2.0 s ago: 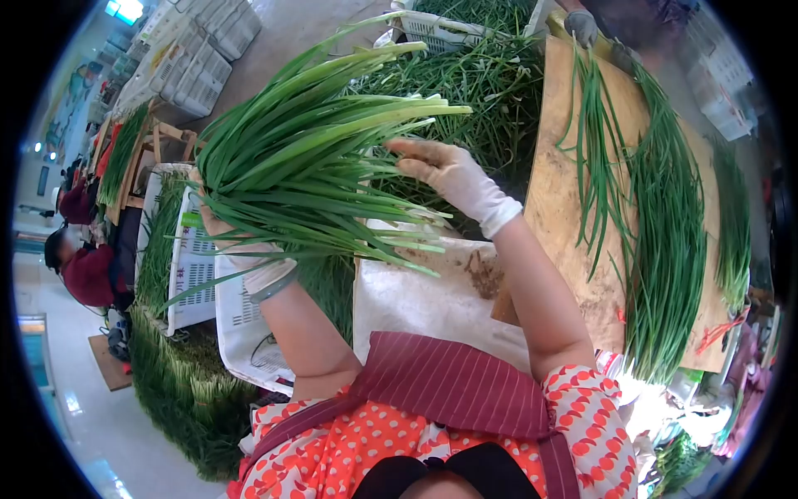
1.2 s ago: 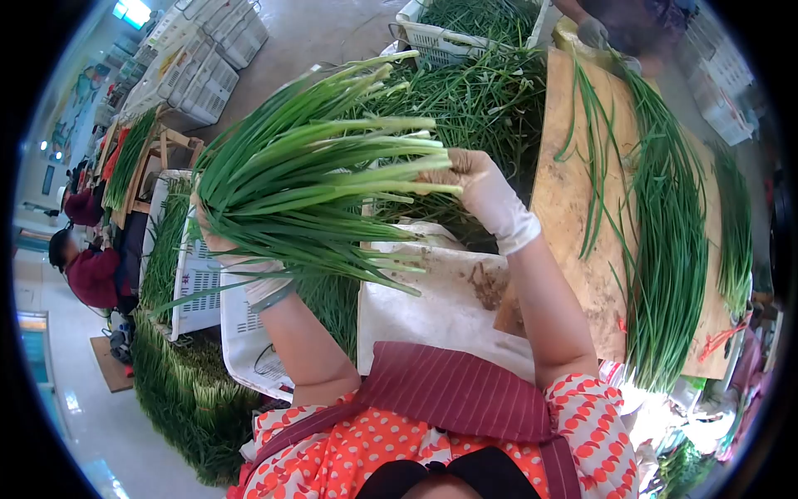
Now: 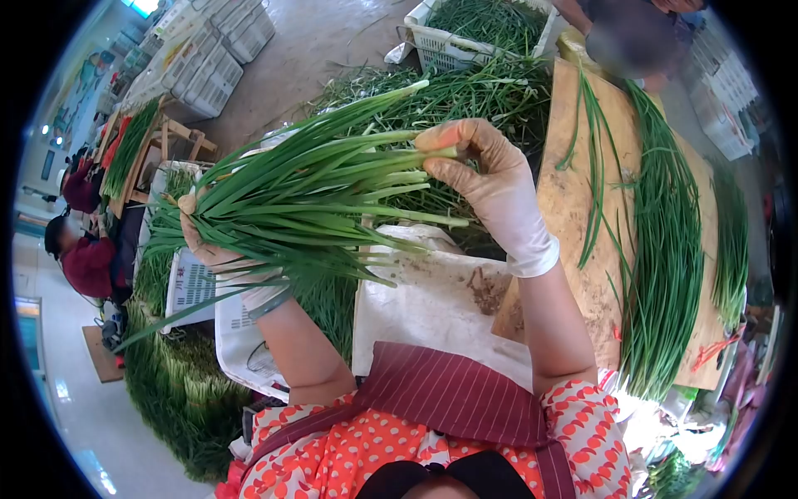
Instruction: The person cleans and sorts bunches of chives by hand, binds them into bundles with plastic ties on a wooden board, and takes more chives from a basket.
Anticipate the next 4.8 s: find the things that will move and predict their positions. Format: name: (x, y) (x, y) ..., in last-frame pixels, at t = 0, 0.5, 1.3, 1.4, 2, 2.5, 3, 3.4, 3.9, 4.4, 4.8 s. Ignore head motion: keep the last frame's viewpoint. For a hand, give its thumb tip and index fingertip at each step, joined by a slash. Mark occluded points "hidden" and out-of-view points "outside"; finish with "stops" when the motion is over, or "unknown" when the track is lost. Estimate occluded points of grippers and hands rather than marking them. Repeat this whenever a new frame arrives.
large bunch of green chives: (299, 200) (299, 202) (318, 216) (320, 212) (299, 200) (294, 217) (315, 227) (297, 229) (307, 230) (298, 228) (296, 230)
withered yellow chive leaf: hidden hidden hidden (273, 167) (231, 175) (267, 177) (293, 125) hidden hidden hidden hidden
left hand: (186, 217)/(197, 194) (190, 224)/(187, 204) (194, 220)/(187, 203) (196, 207)/(199, 202) (184, 210)/(189, 218) (184, 205)/(198, 218) (200, 206)/(209, 210) (188, 224)/(191, 228) (187, 240)/(185, 242) (178, 245)/(181, 254) (173, 233)/(174, 237)
right hand: (426, 164)/(428, 141) (434, 144)/(425, 146) (445, 143)/(424, 138) (449, 120)/(432, 117) (424, 227)/(413, 210) (372, 159)/(345, 139) (307, 71)/(305, 68) (467, 114)/(466, 104) (433, 189)/(421, 192) (499, 155)/(506, 132) (412, 183)/(397, 190)

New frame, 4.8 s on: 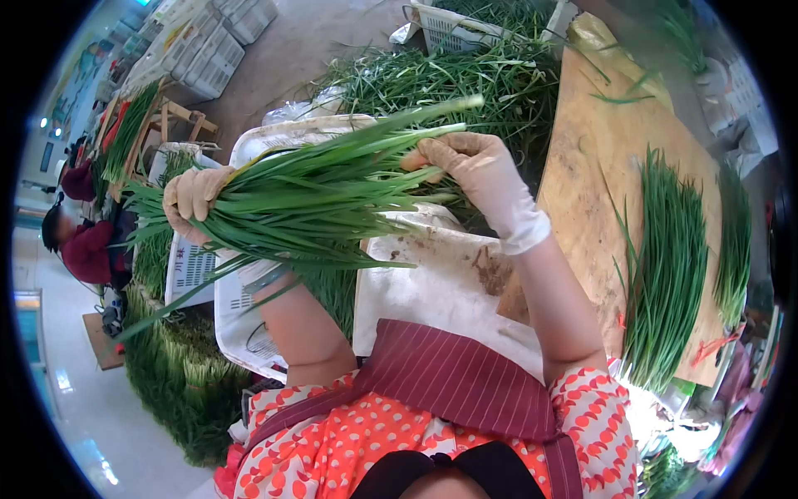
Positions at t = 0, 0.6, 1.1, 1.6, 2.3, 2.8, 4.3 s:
large bunch of green chives: (299, 202) (309, 198) (301, 198) (290, 189) (567, 146) (530, 213) (536, 91)
left hand: (169, 206)/(171, 211) (176, 204)/(182, 212) (156, 216)/(160, 220) (158, 197)/(162, 201) (438, 40)/(460, 54) (464, 133)/(470, 140) (342, 114)/(342, 106)
right hand: (423, 152)/(406, 161) (397, 141)/(386, 148) (463, 198)/(468, 202) (524, 270)/(572, 232) (648, 238)/(645, 227) (594, 187)/(597, 175) (609, 94)/(591, 68)

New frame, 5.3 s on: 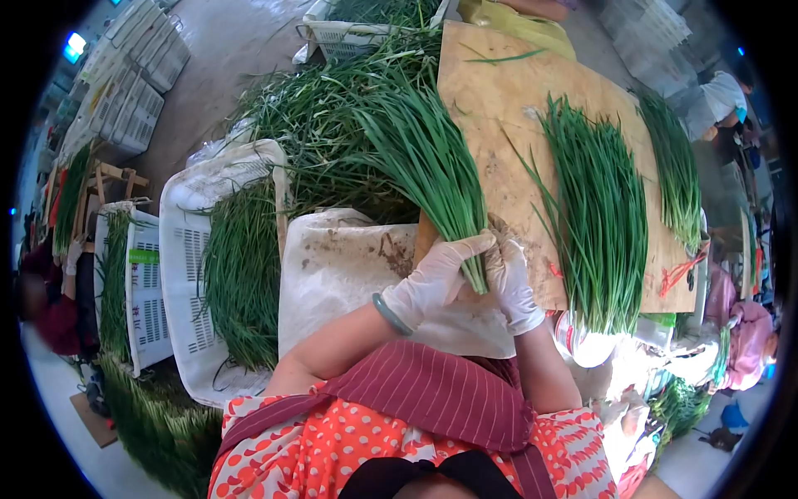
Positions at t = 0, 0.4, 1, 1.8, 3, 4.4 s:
large bunch of green chives: (434, 172) (431, 135) (445, 175) (450, 181) (454, 171) (462, 183)
left hand: (485, 235)/(488, 229) (461, 224)/(465, 213) (461, 224)/(476, 217) (460, 225)/(480, 222) (457, 202)/(465, 204) (454, 211)/(469, 214)
right hand: (488, 234)/(485, 224) (454, 190)/(455, 183) (486, 208)/(504, 186) (495, 227)/(497, 220) (476, 243)/(474, 227) (510, 245)/(514, 243)

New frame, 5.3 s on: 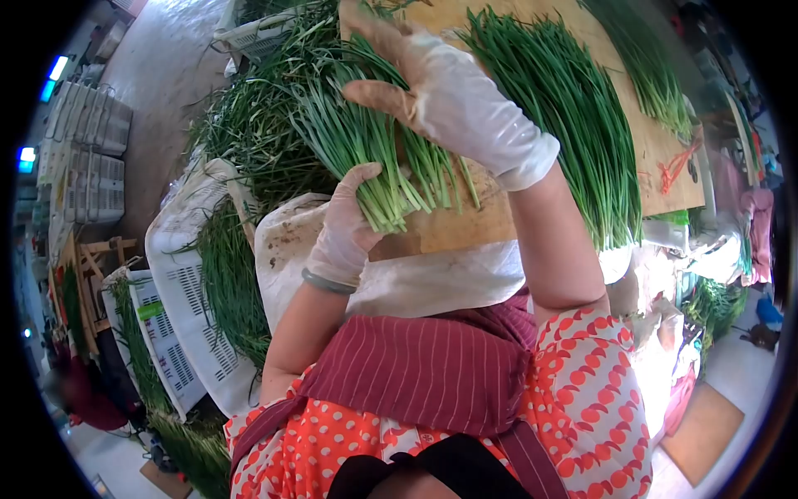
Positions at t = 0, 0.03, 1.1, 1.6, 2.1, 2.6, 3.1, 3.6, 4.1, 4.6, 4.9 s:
large bunch of green chives: (364, 140) (362, 139) (353, 136) (238, 137) (184, 136) (342, 156) (356, 162) (232, 167) (202, 203) (166, 218) (168, 246)
small bunch of green chives: hidden hidden (418, 107) (370, 71) (326, 48) (372, 107) hidden hidden hidden hidden hidden
left hand: (371, 168)/(392, 159) (372, 167)/(391, 159) (371, 161)/(386, 158) (255, 156)/(265, 149) (202, 152)/(215, 148) (375, 184)/(388, 175) (397, 213)/(412, 202) (288, 248)/(292, 218) (253, 262)/(257, 227) (222, 289)/(221, 264) (230, 316)/(229, 294)
right hand: (353, 80)/(358, 36) (373, 100)/(382, 65) (436, 171)/(486, 118) (417, 120)/(429, 111) (345, 63)/(342, 80) (422, 167)/(394, 179) (421, 207)/(426, 204) (304, 185)/(320, 171) (255, 255)/(272, 233) (298, 95)/(303, 92) (141, 90)/(127, 65)

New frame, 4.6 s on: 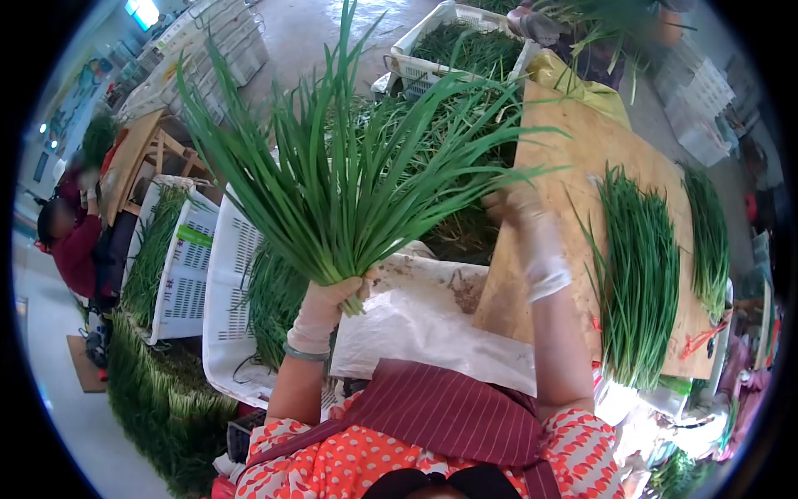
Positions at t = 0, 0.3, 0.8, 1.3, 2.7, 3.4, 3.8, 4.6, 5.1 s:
large bunch of green chives: (339, 187) (319, 210) (310, 218) (315, 224) (354, 208) (334, 190) (342, 184) (339, 162) (357, 156)
left hand: (358, 281)/(362, 259) (345, 307)/(351, 287) (344, 318)/(350, 304) (338, 316)/(345, 303) (362, 295)/(365, 293) (333, 284)/(338, 275) (328, 276)/(331, 263) (287, 258)/(283, 248) (292, 255)/(289, 234)
right hand: (520, 183)/(508, 177) (511, 118)/(504, 82) (395, 182)/(391, 173) (530, 114)/(529, 90) (356, 150)/(332, 140) (362, 140)/(338, 120) (377, 158)/(366, 154) (369, 172)/(370, 153) (381, 176)/(384, 157)

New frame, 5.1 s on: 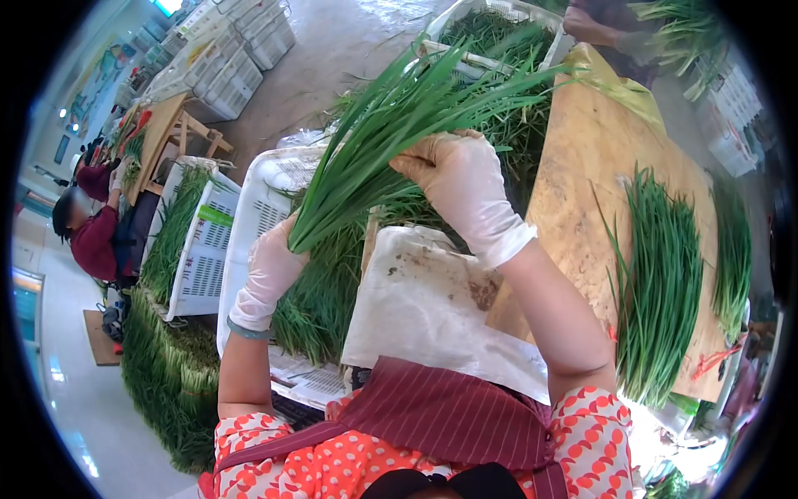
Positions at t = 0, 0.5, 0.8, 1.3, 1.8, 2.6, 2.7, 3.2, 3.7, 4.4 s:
large bunch of green chives: (374, 143) (371, 184) (337, 196) (335, 200) (323, 234) (239, 151) (262, 182) (486, 189) (536, 268) (616, 174)
left hand: (306, 242)/(304, 220) (260, 205)/(262, 163) (232, 218)/(217, 184) (241, 223)/(234, 188) (219, 244)/(199, 218) (261, 243)/(259, 237) (279, 227)/(283, 224) (508, 270)/(509, 265) (543, 306)/(544, 313) (618, 261)/(624, 218)
right hand: (396, 165)/(400, 145) (424, 217)/(428, 200) (587, 160)/(578, 150) (341, 201)/(341, 185) (539, 93)/(540, 79) (525, 174)/(530, 149) (495, 203)/(492, 182) (474, 220)/(490, 212) (527, 307)/(536, 270) (570, 259)/(636, 206)

